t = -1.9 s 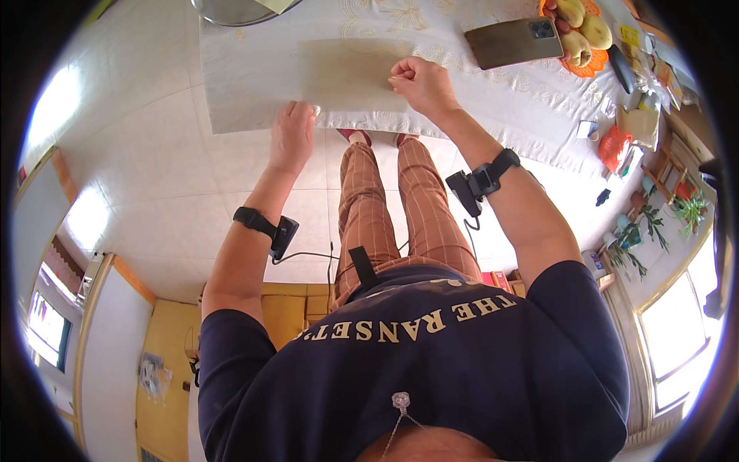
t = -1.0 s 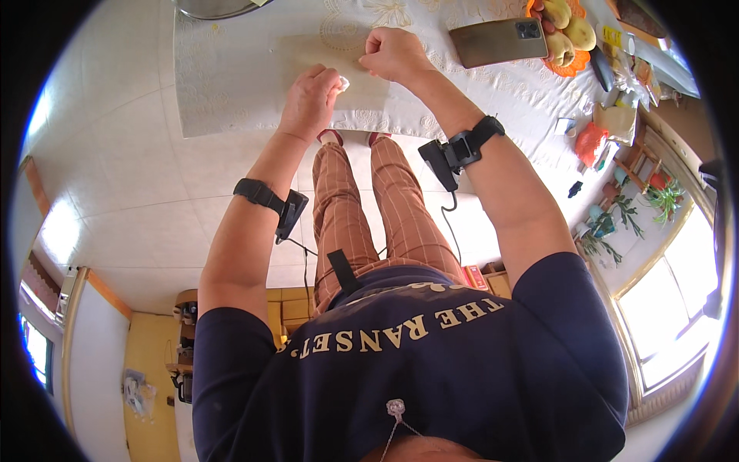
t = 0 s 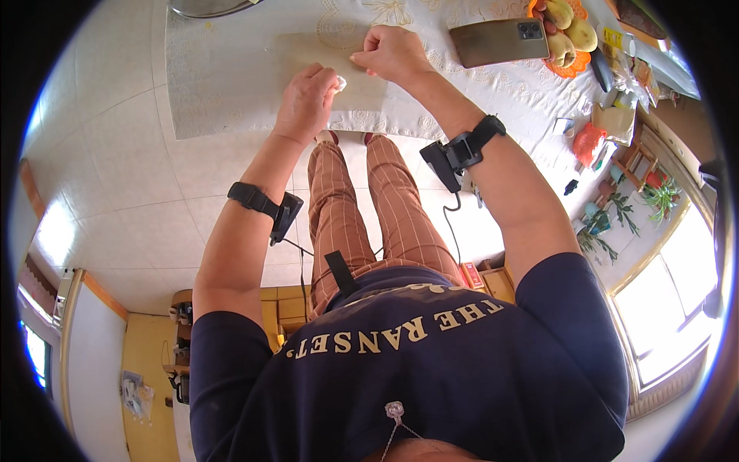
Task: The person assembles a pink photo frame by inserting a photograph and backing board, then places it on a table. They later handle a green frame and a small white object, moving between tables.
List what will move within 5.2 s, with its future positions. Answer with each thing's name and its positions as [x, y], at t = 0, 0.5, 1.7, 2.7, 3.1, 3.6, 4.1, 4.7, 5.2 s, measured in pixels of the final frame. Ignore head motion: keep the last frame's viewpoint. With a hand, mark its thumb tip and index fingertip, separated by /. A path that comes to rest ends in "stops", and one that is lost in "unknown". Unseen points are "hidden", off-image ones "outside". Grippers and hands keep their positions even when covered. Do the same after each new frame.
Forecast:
clear plastic sheet: [338, 67] [338, 67] [338, 67] [338, 67] [338, 67] [335, 93] [345, 105] [328, 99] [326, 91]
crumpled white wipe: [339, 83] [339, 83] [383, 123] [328, 180] [323, 170] [299, 134] [303, 137] [267, 128] [259, 129]
left hand: [333, 84]/[330, 85] [332, 84]/[330, 83] [376, 124]/[375, 124] [326, 182]/[320, 182] [320, 172]/[313, 171] [298, 132]/[296, 131] [297, 131]/[295, 130] [252, 129]/[256, 121] [243, 130]/[250, 118]
right hand: [358, 59]/[374, 59] [363, 56]/[374, 58] [369, 36]/[367, 49] [372, 45]/[385, 23] [373, 55]/[379, 39] [382, 86]/[379, 65] [396, 105]/[386, 76] [373, 128]/[368, 106] [379, 116]/[375, 102]

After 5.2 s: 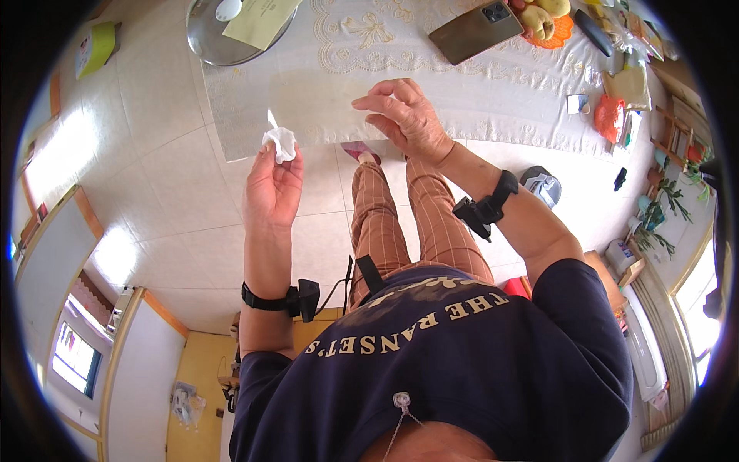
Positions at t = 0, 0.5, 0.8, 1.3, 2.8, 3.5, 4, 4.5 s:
clear plastic sheet: [322, 106] [335, 111] [354, 99] [339, 97] [339, 97] [343, 106] [465, 132] [588, 253]
crumpled white wipe: [279, 143] [293, 138] [331, 118] hidden [319, 165] [327, 161] [411, 201] [545, 299]
small gray scraper blade: hidden hidden hidden hidden hidden hidden [540, 140] [621, 268]
left hand: [266, 145]/[272, 137] [283, 138]/[283, 131] [332, 118]/[327, 116] [375, 103]/[381, 99] [318, 163]/[315, 164] [323, 158]/[322, 154] [422, 182]/[432, 177] [576, 273]/[573, 269]
right hand: [372, 120]/[360, 107] [383, 104]/[378, 95] [402, 105]/[406, 91] [393, 125]/[393, 115] [376, 132]/[362, 94] [371, 95]/[370, 74] [520, 148]/[523, 136] [613, 272]/[616, 257]

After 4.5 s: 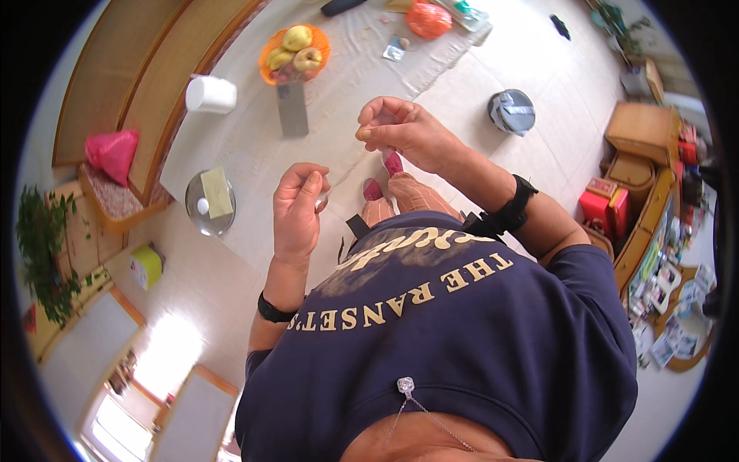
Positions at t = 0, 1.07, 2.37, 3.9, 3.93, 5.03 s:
clear plastic sheet: [335, 152] [621, 202] [667, 208] [672, 150] [671, 148] [674, 143]
crumpled white wipe: [321, 199] [614, 193] [668, 191] hidden hidden hidden
small gray scraper blade: [383, 118] [627, 221] hidden [673, 156] [673, 156] [663, 153]
left hand: [317, 174]/[322, 172] [621, 184]/[619, 185] [665, 204]/[667, 194] [669, 140]/[667, 140] [668, 139]/[666, 139] [660, 131]/[659, 131]
right hand: [366, 133]/[363, 125] [635, 220]/[634, 208] [667, 220]/[666, 219] [675, 160]/[673, 159] [674, 159]/[673, 159] [664, 156]/[665, 158]

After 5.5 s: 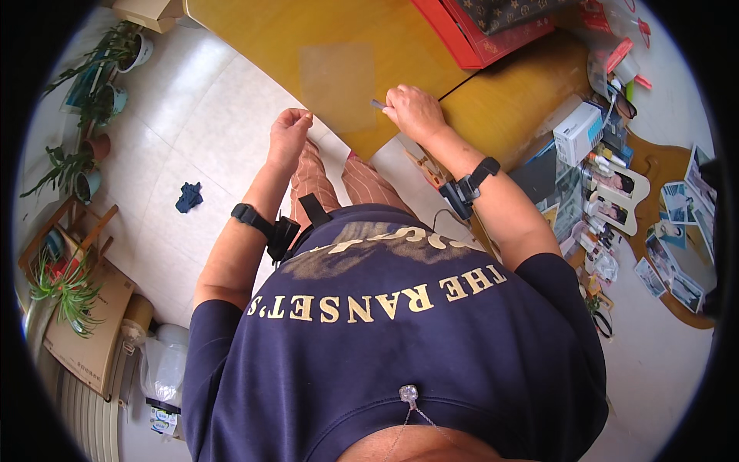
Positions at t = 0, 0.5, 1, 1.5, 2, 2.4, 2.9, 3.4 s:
small gray scraper blade: [379, 104] [377, 96] [357, 87] [336, 79] [327, 67] [330, 66] stops
left hand: [308, 112]/[309, 115] [297, 113]/[298, 118] [329, 116]/[336, 125] [303, 79]/[309, 70] [300, 67]/[311, 54] stops
right hand: [388, 110]/[396, 104] [382, 106]/[386, 99] [344, 124]/[345, 117] [347, 77]/[345, 74] [338, 61]/[335, 59] [344, 60]/[339, 57] stops

